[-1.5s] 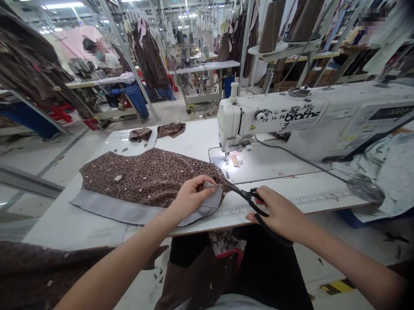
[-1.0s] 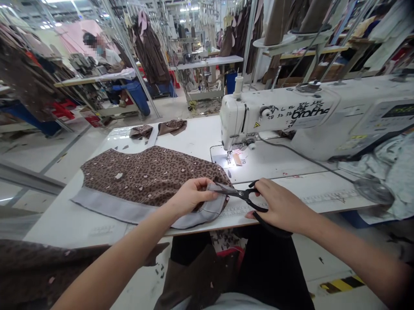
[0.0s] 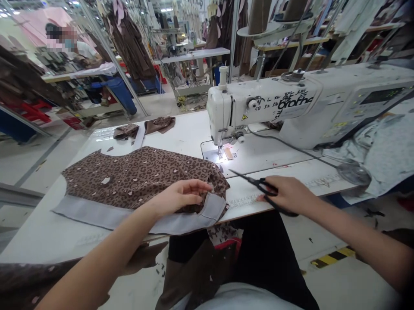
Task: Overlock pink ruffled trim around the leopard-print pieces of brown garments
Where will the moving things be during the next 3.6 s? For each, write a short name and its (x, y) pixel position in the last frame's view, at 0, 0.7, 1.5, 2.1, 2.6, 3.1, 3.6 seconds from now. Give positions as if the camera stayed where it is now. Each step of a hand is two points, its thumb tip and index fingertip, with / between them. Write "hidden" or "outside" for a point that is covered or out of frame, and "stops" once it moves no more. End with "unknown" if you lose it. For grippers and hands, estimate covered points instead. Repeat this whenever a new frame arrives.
black-handled scissors: (262, 187) (290, 154) stops
leopard-print fabric panel with gray band: (139, 183) (141, 183) (155, 182) (161, 192) (163, 202) (167, 208) (149, 238)
left hand: (206, 200)/(212, 191) (199, 197)/(204, 185) (222, 203)/(233, 200) (238, 219)/(237, 215) (210, 199)/(219, 187) unknown
right hand: (257, 196)/(272, 193) (207, 203)/(213, 207) (235, 205)/(235, 194) (238, 218)/(239, 210) (223, 214)/(222, 214) (225, 239)/(230, 241) (222, 254)/(225, 258)

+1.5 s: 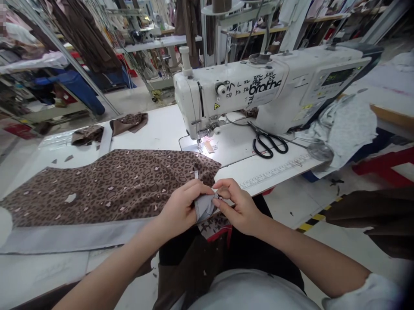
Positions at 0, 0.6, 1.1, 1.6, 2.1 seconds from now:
leopard-print fabric panel with gray band: (116, 194) (121, 205) (129, 215) (141, 218) (122, 256)
left hand: (202, 201)/(213, 197) (217, 217)/(216, 213) (189, 200)/(197, 186) unknown
right hand: (215, 202)/(214, 190) (216, 217)/(218, 208) (203, 213)/(202, 214) (210, 237)/(216, 238) (212, 249)/(216, 253)

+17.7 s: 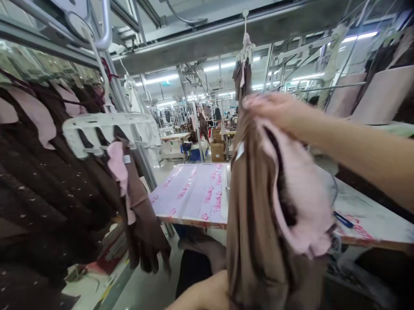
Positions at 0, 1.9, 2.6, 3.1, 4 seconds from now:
brown garment with pink ruffled trim: (275, 211) (216, 194) (198, 199) (204, 191) (219, 190)
left hand: outside/(256, 286) (220, 185)/(216, 182) (206, 191)/(210, 190) (200, 188)/(206, 186) (244, 169)/(246, 165)
right hand: (247, 110)/(244, 113) (247, 226)/(260, 243) (220, 200)/(223, 205) (228, 203)/(231, 207) (248, 192)/(247, 199)

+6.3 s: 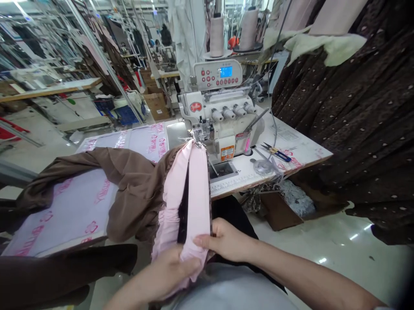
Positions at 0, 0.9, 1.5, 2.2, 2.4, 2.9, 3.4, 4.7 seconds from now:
brown garment with pink ruffled trim: (149, 198) (142, 179) (145, 174) (147, 171) (151, 185) (148, 194) (141, 191) (146, 189)
left hand: (203, 251)/(205, 261) (149, 172)/(152, 170) (150, 159)/(154, 160) (193, 174)/(193, 178) (209, 231)/(201, 246) (192, 197)/(195, 199) (160, 178)/(163, 178) (205, 245)/(196, 255)
right hand: (195, 237)/(199, 247) (192, 233)/(197, 245) (201, 204)/(209, 215) (198, 172)/(204, 181) (200, 187)/(205, 195) (202, 228)/(205, 245) (203, 224)/(214, 239) (197, 195)/(207, 208)

